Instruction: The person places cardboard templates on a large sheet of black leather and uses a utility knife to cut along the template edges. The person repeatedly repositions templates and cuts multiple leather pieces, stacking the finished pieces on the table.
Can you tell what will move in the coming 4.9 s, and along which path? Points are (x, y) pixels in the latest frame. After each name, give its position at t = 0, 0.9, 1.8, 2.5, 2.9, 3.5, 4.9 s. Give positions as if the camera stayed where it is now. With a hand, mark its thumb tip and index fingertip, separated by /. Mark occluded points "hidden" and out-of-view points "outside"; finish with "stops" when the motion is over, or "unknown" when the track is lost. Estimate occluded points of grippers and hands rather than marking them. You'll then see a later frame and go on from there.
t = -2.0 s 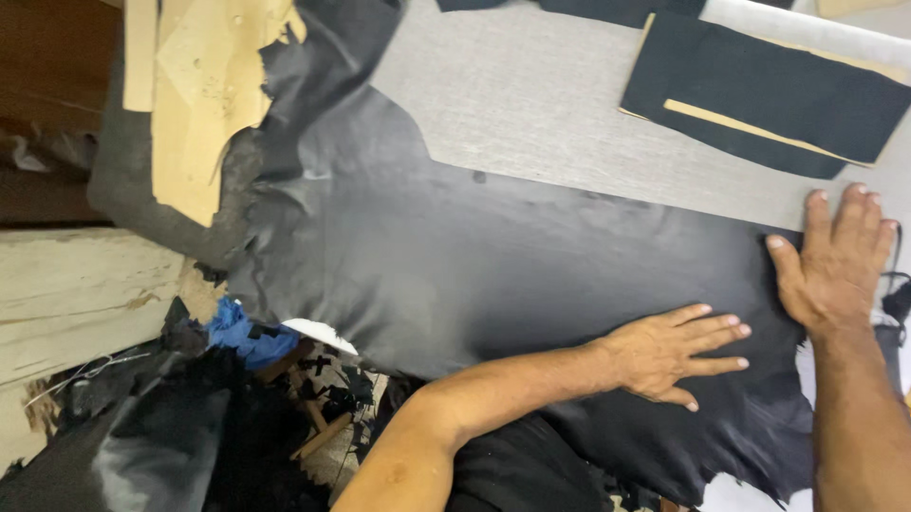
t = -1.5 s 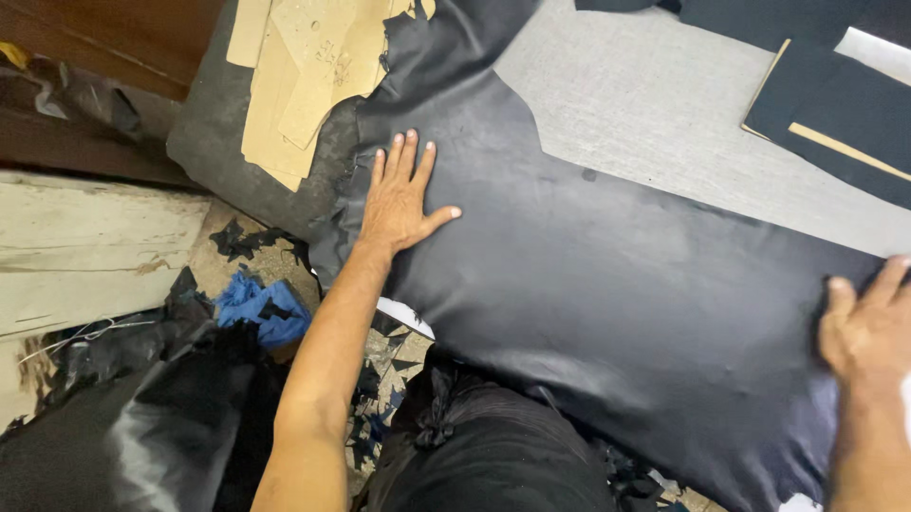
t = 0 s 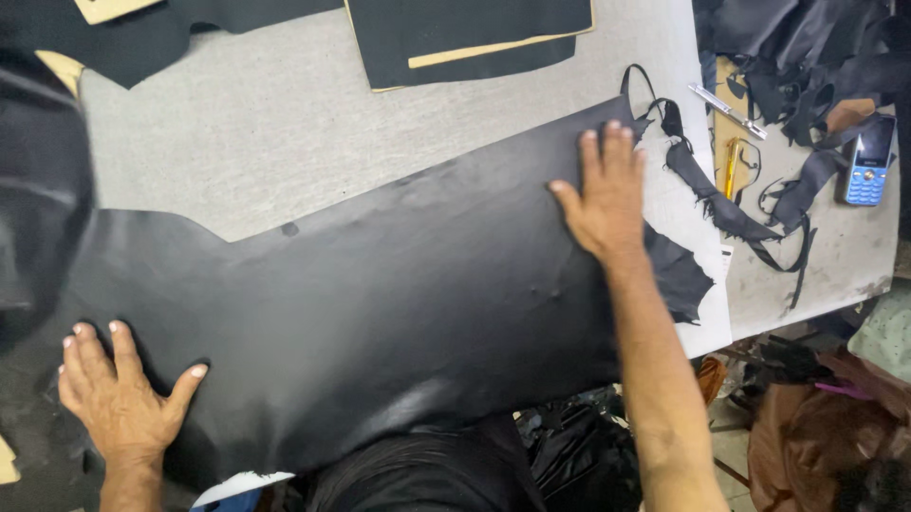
left hand: (202, 370)/(114, 335) (199, 368)/(106, 330) (199, 380)/(130, 343) outside outside outside outside
right hand: (547, 181)/(587, 125) (562, 180)/(620, 115) (282, 313)/(289, 237) (268, 311)/(274, 243) (259, 296)/(274, 227) (411, 353)/(415, 331) (307, 448)/(323, 374)

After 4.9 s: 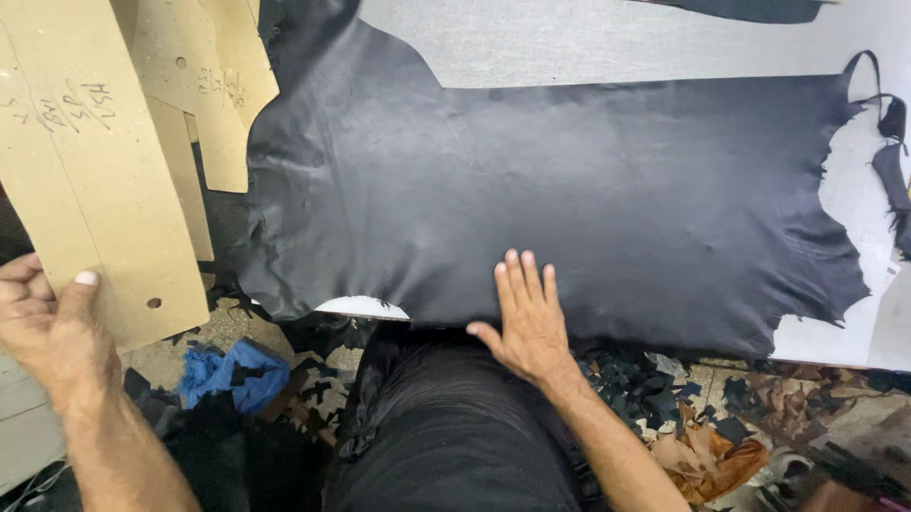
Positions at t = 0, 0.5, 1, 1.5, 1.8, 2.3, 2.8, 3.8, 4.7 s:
long rectangular cardboard template: (78, 121) (302, 89) (342, 165) (50, 376) (28, 488) (45, 482) (95, 379) (463, 314) (618, 141)
left hand: (88, 266)/(43, 252) (218, 237)/(211, 198) (277, 270)/(234, 255) (193, 349)/(133, 344) (167, 435)/(112, 446) (137, 455)/(81, 464) (183, 374)/(143, 365) (277, 320)/(259, 291) (426, 183)/(409, 168)
right hand: (469, 325)/(504, 263) (489, 256)/(509, 196) (777, 232)/(826, 208) (586, 323)/(583, 304) (481, 258)/(507, 196) (325, 363)/(313, 287) (365, 368)/(348, 341) (672, 335)/(669, 320) (786, 153)/(803, 126)

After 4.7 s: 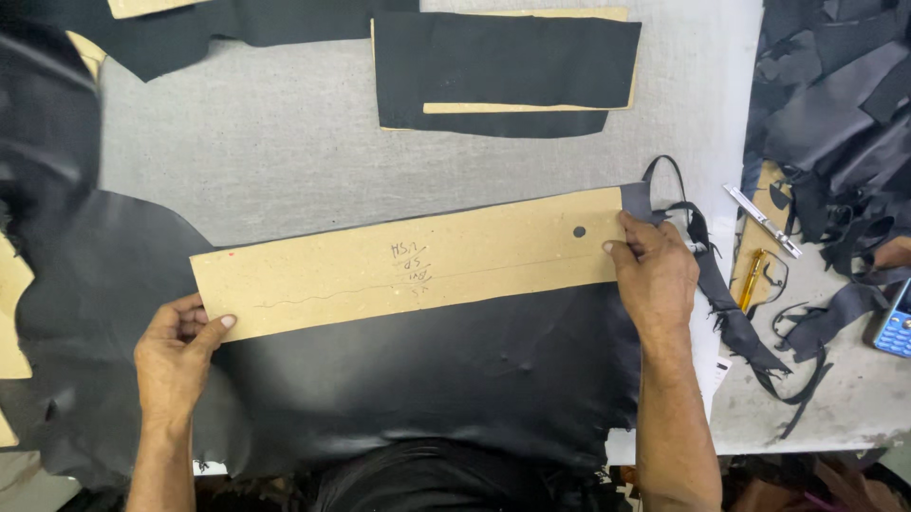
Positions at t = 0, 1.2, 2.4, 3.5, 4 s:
long rectangular cardboard template: (413, 263) (443, 245) (438, 231) (425, 250) (425, 250)
silver utility knife: (762, 220) (762, 220) (762, 220) hidden (182, 277)
left hand: (228, 316)/(211, 299) (254, 319)/(213, 275) (255, 300)/(227, 250) (257, 381)/(235, 348) (327, 300)/(301, 257)
right hand: (610, 244)/(627, 212) (602, 266)/(620, 246) (654, 257)/(675, 227) unknown

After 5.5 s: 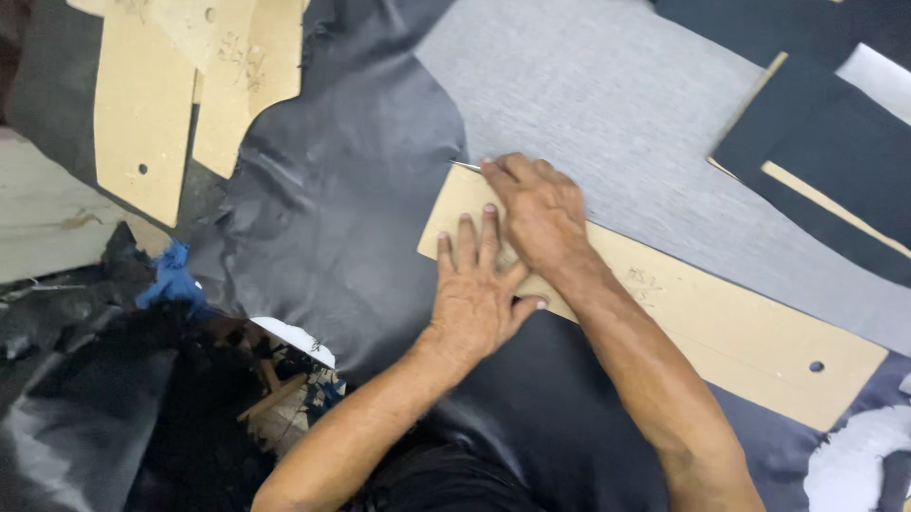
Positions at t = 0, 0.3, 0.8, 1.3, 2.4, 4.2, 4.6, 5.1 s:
long rectangular cardboard template: (641, 294) (641, 294) (641, 294) (641, 294) (641, 294) outside outside outside
silver utility knife: (481, 168) (630, 248) outside (878, 460) (493, 300) outside (856, 496) (851, 482)
rectangular black leather strip: hidden hidden hidden hidden hidden (683, 297) (801, 355) (897, 370)
left hand: (539, 303)/(528, 243) (540, 309)/(530, 246) (689, 355)/(706, 313) (833, 417)/(892, 364) (502, 225)/(543, 222) (529, 215)/(511, 205) (779, 374)/(825, 317) (865, 343)/(868, 339)
right hand: (498, 201)/(484, 164) (640, 288)/(626, 249) outside (845, 469)/(869, 442) (521, 339)/(507, 300) outside (847, 482)/(859, 483) (845, 462)/(852, 463)

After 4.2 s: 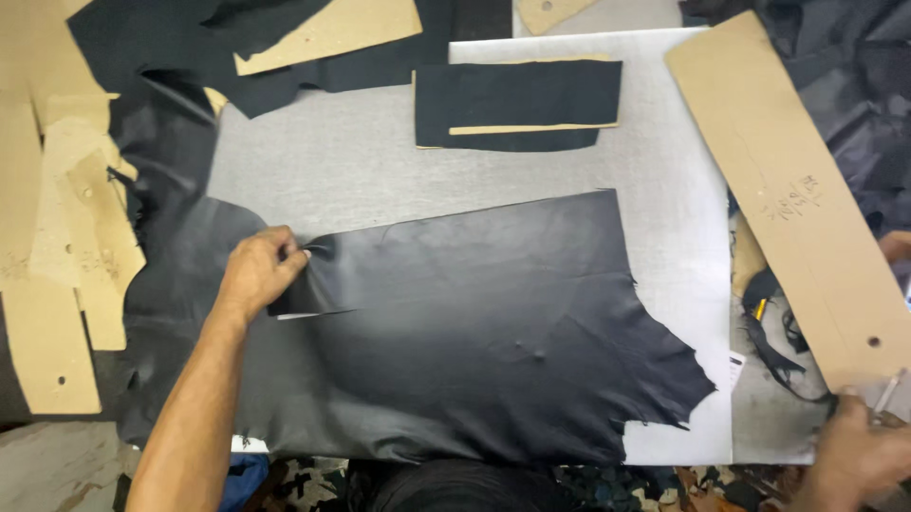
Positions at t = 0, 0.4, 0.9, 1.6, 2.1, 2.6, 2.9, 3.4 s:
long rectangular cardboard template: (794, 206) (797, 220) (797, 220) (825, 205) (820, 229) outside outside outside
silver utility knife: (888, 394) (694, 336) (693, 330) (904, 267) (904, 386) outside outside outside
rectangular black leather strip: (455, 256) (548, 251) (573, 242) outside stops
left hand: (306, 257)/(288, 256) (533, 269)/(537, 213) (540, 212)/(542, 208) (500, 63)/(493, 21) (513, 367)/(524, 318) (535, 360)/(542, 295) (524, 366)/(528, 300) (439, 344)/(437, 279)
right hand: (866, 420)/(896, 415) (702, 332)/(710, 327) (700, 319)/(705, 316) (886, 274)/outside (899, 391)/(904, 379) outside outside outside

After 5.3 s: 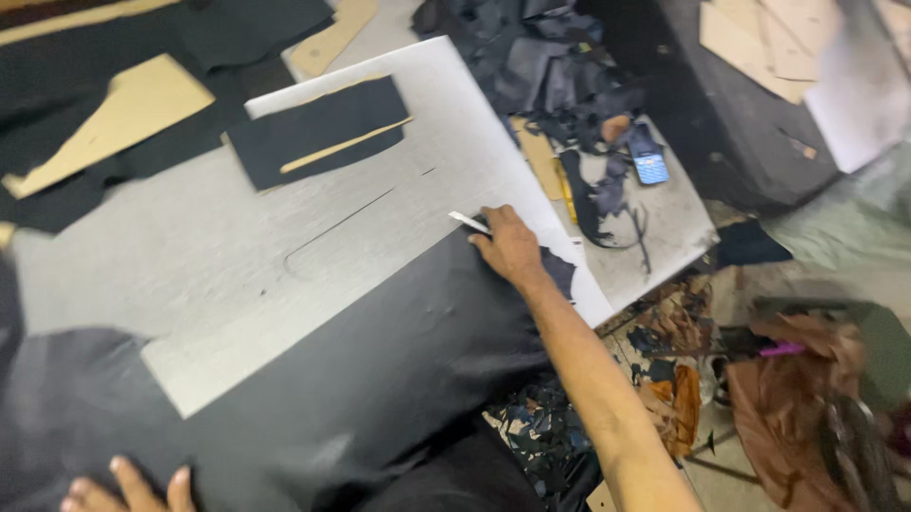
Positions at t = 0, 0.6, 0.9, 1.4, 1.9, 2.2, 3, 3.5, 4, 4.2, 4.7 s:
large black leather sheet: (285, 420) (320, 423) (303, 424) (252, 443) (270, 412) stops
silver utility knife: (471, 223) (483, 218) (493, 211) (488, 213) (465, 144) (465, 144) (465, 144) (465, 144) hidden hidden hidden
left hand: (182, 462)/(117, 452) (73, 507)/outside (50, 502)/outside outside (218, 406)/(144, 415) (391, 306)/(329, 287) (194, 433)/(127, 422) (116, 484)/(49, 475) (36, 489)/(6, 482) outside outside
right hand: (474, 240)/(486, 215) (470, 235)/(472, 229) (478, 234)/(484, 234) (452, 222)/(466, 223) (444, 223)/(447, 190) (447, 222)/(445, 200) (449, 236)/(454, 179) (306, 367)/(317, 309) (200, 441)/(185, 383) (202, 442)/(186, 386) (220, 446)/(203, 389)

